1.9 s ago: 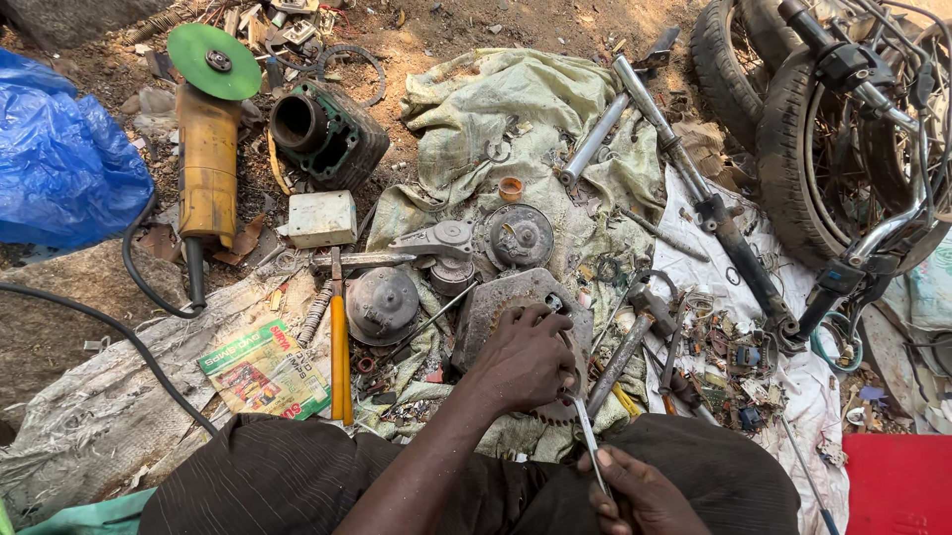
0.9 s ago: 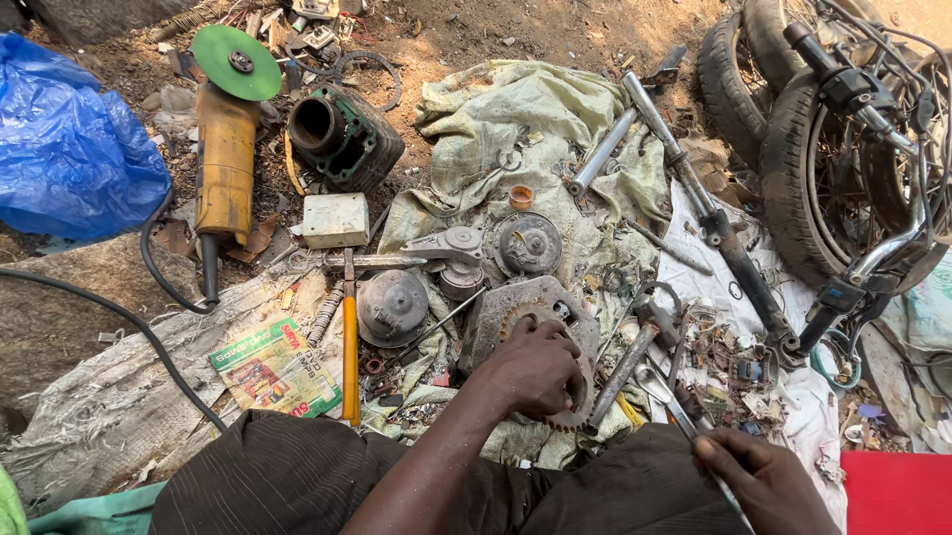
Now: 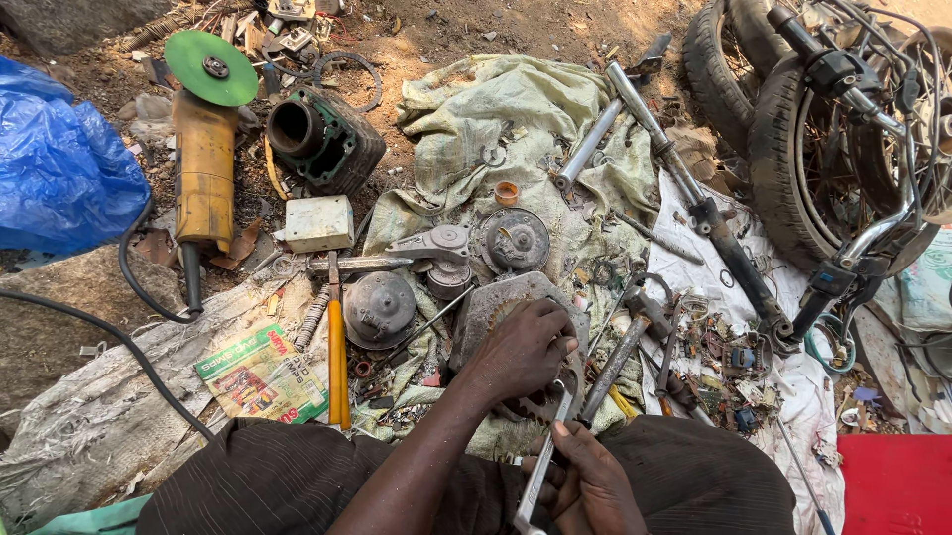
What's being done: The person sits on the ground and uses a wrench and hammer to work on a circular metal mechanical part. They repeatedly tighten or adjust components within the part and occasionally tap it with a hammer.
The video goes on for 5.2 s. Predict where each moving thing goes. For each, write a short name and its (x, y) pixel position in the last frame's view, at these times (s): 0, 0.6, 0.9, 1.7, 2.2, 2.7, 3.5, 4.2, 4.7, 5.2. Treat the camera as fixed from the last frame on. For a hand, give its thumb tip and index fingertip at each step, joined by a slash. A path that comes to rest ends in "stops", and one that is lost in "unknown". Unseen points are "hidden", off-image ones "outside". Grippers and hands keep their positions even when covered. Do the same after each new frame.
silver ring wrench: (546, 453) (620, 409) (584, 344) (577, 452) (595, 443) (494, 328) (554, 462) (599, 367) (723, 418) (724, 531)
toothed sprocket with hub: (533, 364) (532, 362) (528, 360) (537, 359) (537, 359) (531, 328) (535, 359) (538, 363) (536, 356) (538, 384)
left hand: (571, 343)/(565, 335) (565, 323)/(564, 322) (538, 292)/(533, 275) (511, 317)/(509, 283) (508, 311)/(507, 283) (519, 313)/(504, 270) (508, 315)/(509, 278) (506, 314)/(509, 277) (508, 315)/(515, 279) (553, 402)/(557, 397)
right hand: (563, 425)/(551, 420) (615, 409)/(628, 436) (587, 329)/(590, 331) (583, 443)/(571, 456) (600, 446)/(587, 461) (560, 369)/(577, 358) (572, 441)/(558, 443) (599, 365)/(587, 362) (663, 435)/(663, 418) (705, 523)/(697, 526)

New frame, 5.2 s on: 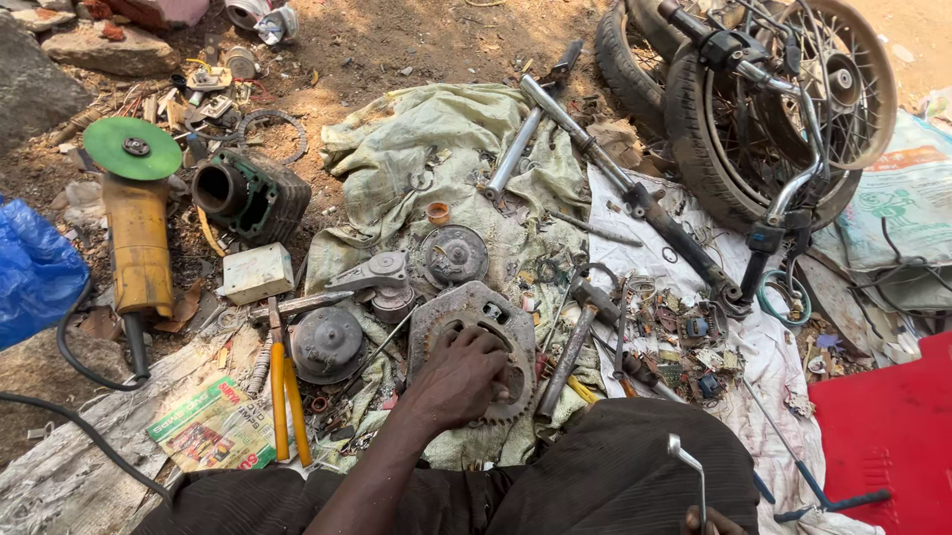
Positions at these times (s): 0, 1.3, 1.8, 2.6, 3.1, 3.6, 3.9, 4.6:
silver ring wrench: (699, 483) (667, 454) (545, 346) (466, 297) (528, 364) (564, 403) (554, 428) (558, 444)
toothed sprocket with hub: (482, 372) (477, 370) (476, 332) (440, 312) (436, 347) (484, 361) stops
left hand: (497, 385)/(502, 380) (514, 401)/(506, 363) (512, 362)/(507, 346) (520, 357)/(522, 338) (482, 394)/(475, 373) (443, 365)/(426, 393) (442, 330)/(425, 336) (444, 364)/(425, 351)
right hand: (681, 479)/(676, 484) (650, 476)/(640, 488) (518, 371)/(529, 362) (432, 350)/(440, 349) unknown

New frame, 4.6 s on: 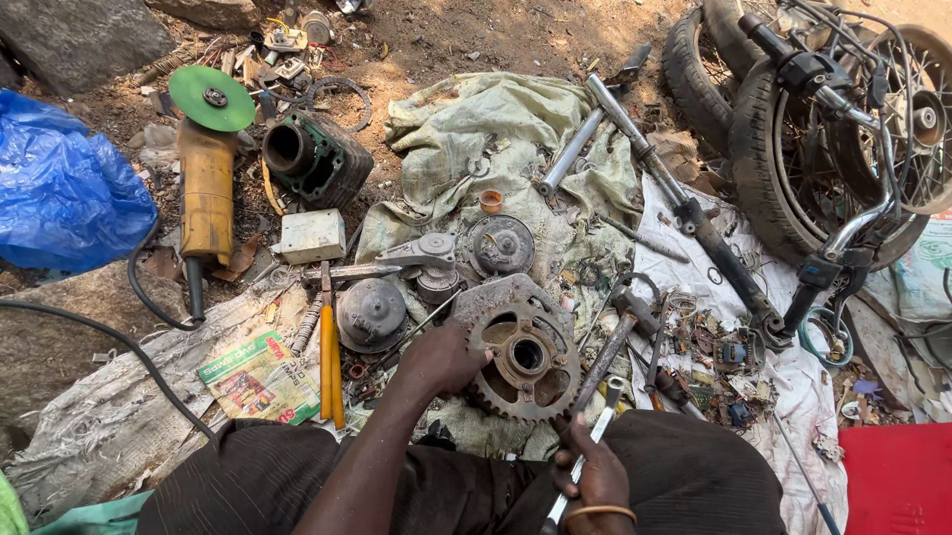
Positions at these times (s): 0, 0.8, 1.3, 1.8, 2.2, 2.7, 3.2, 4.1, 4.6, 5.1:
silver ring wrench: (583, 458) (583, 381) (589, 378) (596, 440) (557, 428) (555, 419) (581, 405) (556, 374) (561, 344) (558, 346)
toothed sprocket with hub: (524, 361) (503, 360) (508, 359) (508, 364) (499, 355) (498, 349) (499, 349) (496, 359) (506, 370) (503, 362)
left hand: (479, 363)/(460, 348) (467, 369)/(455, 364) (473, 341)/(467, 341) (472, 331)/(447, 330) (467, 302)/(455, 297) (467, 298)/(456, 301) (468, 296)/(457, 297) (517, 404)/(536, 343) (540, 409)/(532, 338) (542, 405)/(531, 329)
right hand: (572, 419)/(567, 429) (563, 374)/(564, 360) (563, 349)/(561, 349) (594, 424)/(577, 428) (553, 384)/(541, 389) (552, 375)/(541, 388) (558, 373)/(544, 385) (561, 394)/(559, 359) (595, 347)/(555, 341) (587, 346)/(552, 340)

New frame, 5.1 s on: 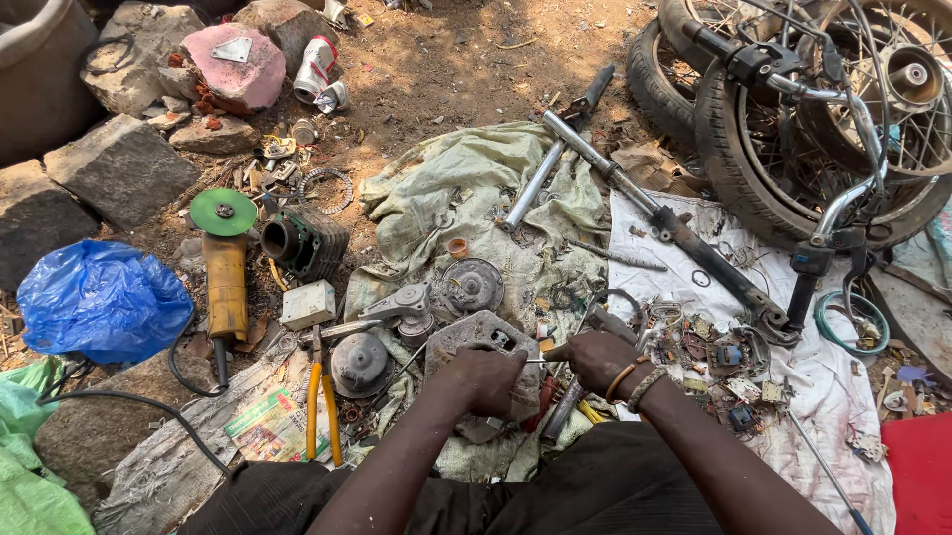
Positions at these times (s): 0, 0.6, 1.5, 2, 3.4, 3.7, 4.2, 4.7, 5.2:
silver ring wrench: (553, 360) (555, 369) (556, 374) (580, 322) (548, 336) (542, 328) (539, 327) (567, 318) (566, 337)
flat steel chisel: hidden hidden hidden hidden (724, 298) (590, 323) (580, 303) (623, 294) (619, 323)
left hand: (523, 417)/(518, 347) (500, 407)/(517, 357) (495, 407)/(516, 367) (525, 379)/(519, 339) (499, 379)/(513, 353) (505, 387)/(509, 345) (505, 391)/(509, 354) (515, 387)/(513, 335) (518, 387)/(509, 363)
right hand: (581, 357)/(548, 355) (587, 376)/(550, 367) (570, 385)/(548, 375) (626, 326)/(629, 319) (688, 331)/(700, 326) (576, 327)/(583, 331) (548, 325)/(576, 315) (568, 319)/(605, 297) (584, 331)/(605, 332)

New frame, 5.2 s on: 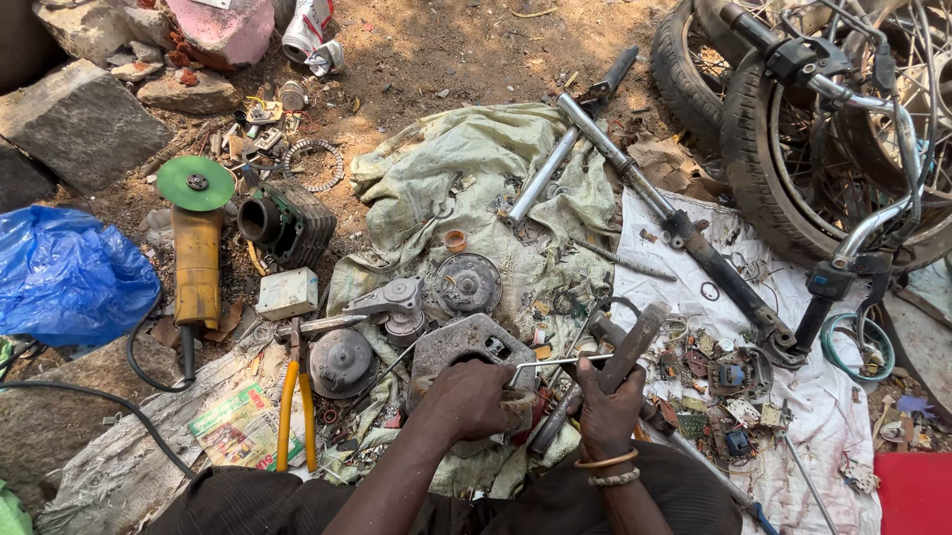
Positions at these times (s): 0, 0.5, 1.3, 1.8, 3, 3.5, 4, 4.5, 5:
silver ring wrench: (568, 361) (581, 346) (543, 366) (559, 362) (574, 355) (643, 323) (589, 447) (560, 465) (552, 481)
flat steel chisel: (628, 354) (790, 456) (658, 356) stops
left hand: (511, 413)/(504, 383) (499, 407)/(497, 386) (522, 422)/(506, 365) (514, 415)/(507, 377) (479, 432)/(511, 389) (491, 432)/(503, 391) (461, 464)/(493, 441) (349, 393)/(339, 381) (452, 429)/(434, 398)
right hand: (587, 354)/(609, 355) (678, 400)/(692, 398) (547, 376)/(528, 352) (584, 382)/(557, 367) (613, 410)/(594, 396) (644, 376)/(645, 371) (589, 450)/(584, 440) (560, 438)/(567, 426) (533, 413)/(538, 405)

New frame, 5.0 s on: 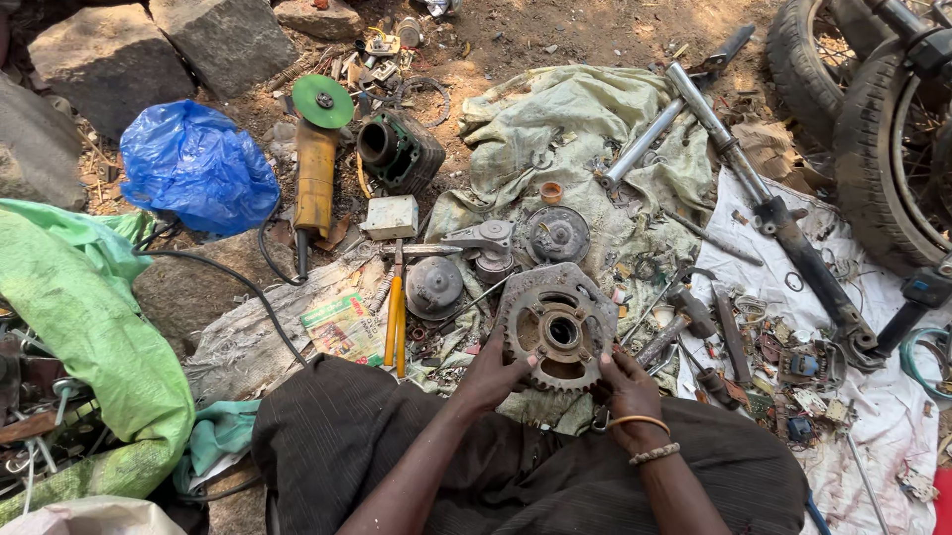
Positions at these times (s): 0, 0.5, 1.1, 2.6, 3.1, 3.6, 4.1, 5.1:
yellow-handled pincers: (396, 309) (396, 309) (403, 316) (489, 375) (513, 392) (498, 385) (506, 383) (512, 372)
metal hammer: (666, 337) (666, 337) (666, 337) (666, 337) (666, 337) (666, 337) (666, 337) (743, 410)
left hand: (535, 361)/(516, 334) (479, 305)/(459, 289) (422, 315)/(419, 315) (489, 450)/(454, 355) (521, 446)/(493, 364) (513, 434)/(483, 359) (507, 441)/(490, 358) (497, 425)/(498, 344)
right hand: (608, 363)/(610, 359) (602, 379)/(613, 365) (594, 330)/(607, 326) (612, 382)/(616, 373) (628, 364)/(649, 364) (708, 352)/(719, 350) (707, 327)/(714, 334) (727, 443)/(722, 406)

